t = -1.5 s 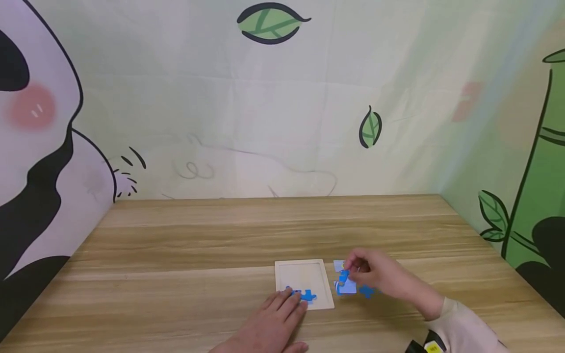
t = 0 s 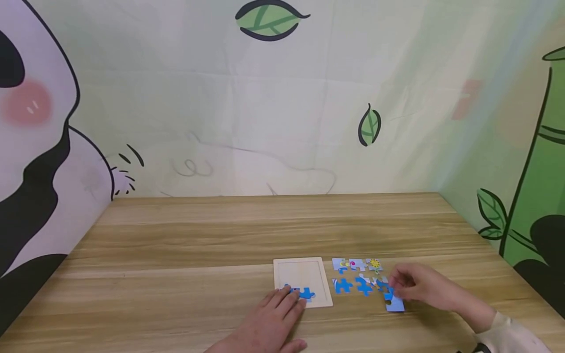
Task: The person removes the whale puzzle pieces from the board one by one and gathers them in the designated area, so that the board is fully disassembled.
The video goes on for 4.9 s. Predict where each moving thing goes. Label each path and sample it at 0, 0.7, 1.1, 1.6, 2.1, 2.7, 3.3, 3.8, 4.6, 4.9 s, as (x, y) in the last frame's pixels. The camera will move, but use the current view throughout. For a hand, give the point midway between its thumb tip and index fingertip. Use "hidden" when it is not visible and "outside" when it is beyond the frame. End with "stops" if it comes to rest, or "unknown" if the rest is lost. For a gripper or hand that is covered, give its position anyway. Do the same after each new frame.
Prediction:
right hand: (378, 281) (375, 282) (374, 281) (362, 270) (346, 264) (322, 265) (307, 274) (304, 278) (303, 284) (302, 284)

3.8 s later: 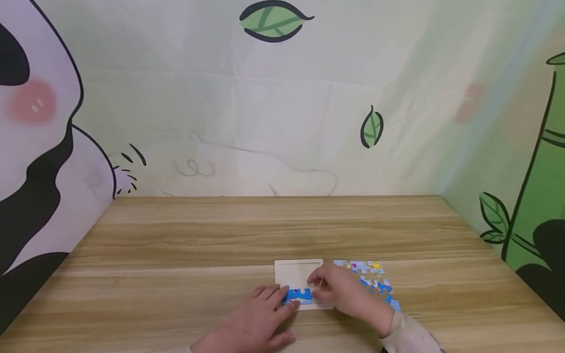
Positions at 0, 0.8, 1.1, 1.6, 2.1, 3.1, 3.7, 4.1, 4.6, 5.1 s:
blue whale belly edge puzzle piece: (305, 296) (304, 296) (304, 296) (306, 294) (313, 289) (344, 287) (364, 301) (370, 306) stops
right hand: (305, 279) (304, 286) (303, 285) (305, 278) (312, 273) (341, 271) (357, 283) (362, 287) stops

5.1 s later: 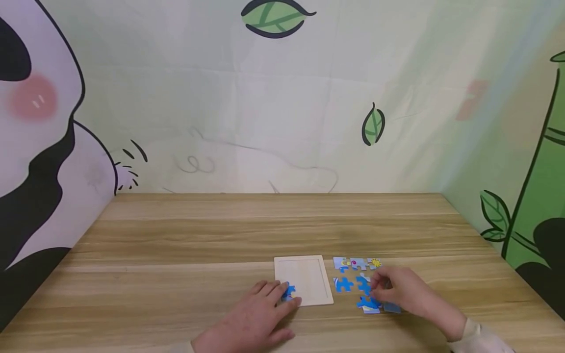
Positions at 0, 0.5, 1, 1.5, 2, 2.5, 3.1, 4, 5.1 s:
blue corner puzzle piece with yellow spot: (290, 291) (290, 291) (290, 291) (290, 291) (290, 291) (290, 291) (288, 292) (289, 290) (301, 282)
left hand: (294, 305) (295, 302) (289, 293) (282, 285) stops
right hand: (360, 284) (349, 273) (337, 268) (320, 265) (304, 270) (294, 274) (287, 279) (288, 276) (298, 265)

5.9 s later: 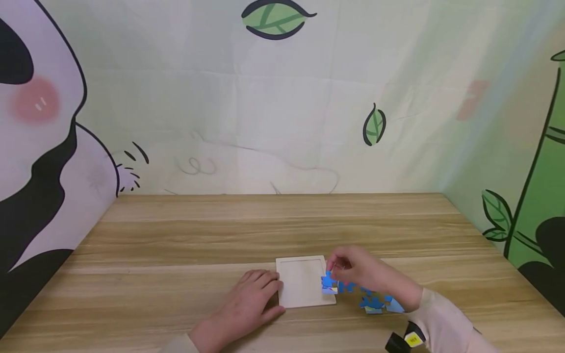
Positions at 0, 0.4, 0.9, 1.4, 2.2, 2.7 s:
blue corner puzzle piece with yellow spot: (328, 283) (340, 288) (347, 297) (348, 303) stops
right hand: (323, 267) (331, 270) (338, 278) (339, 283) (339, 286) (338, 288)

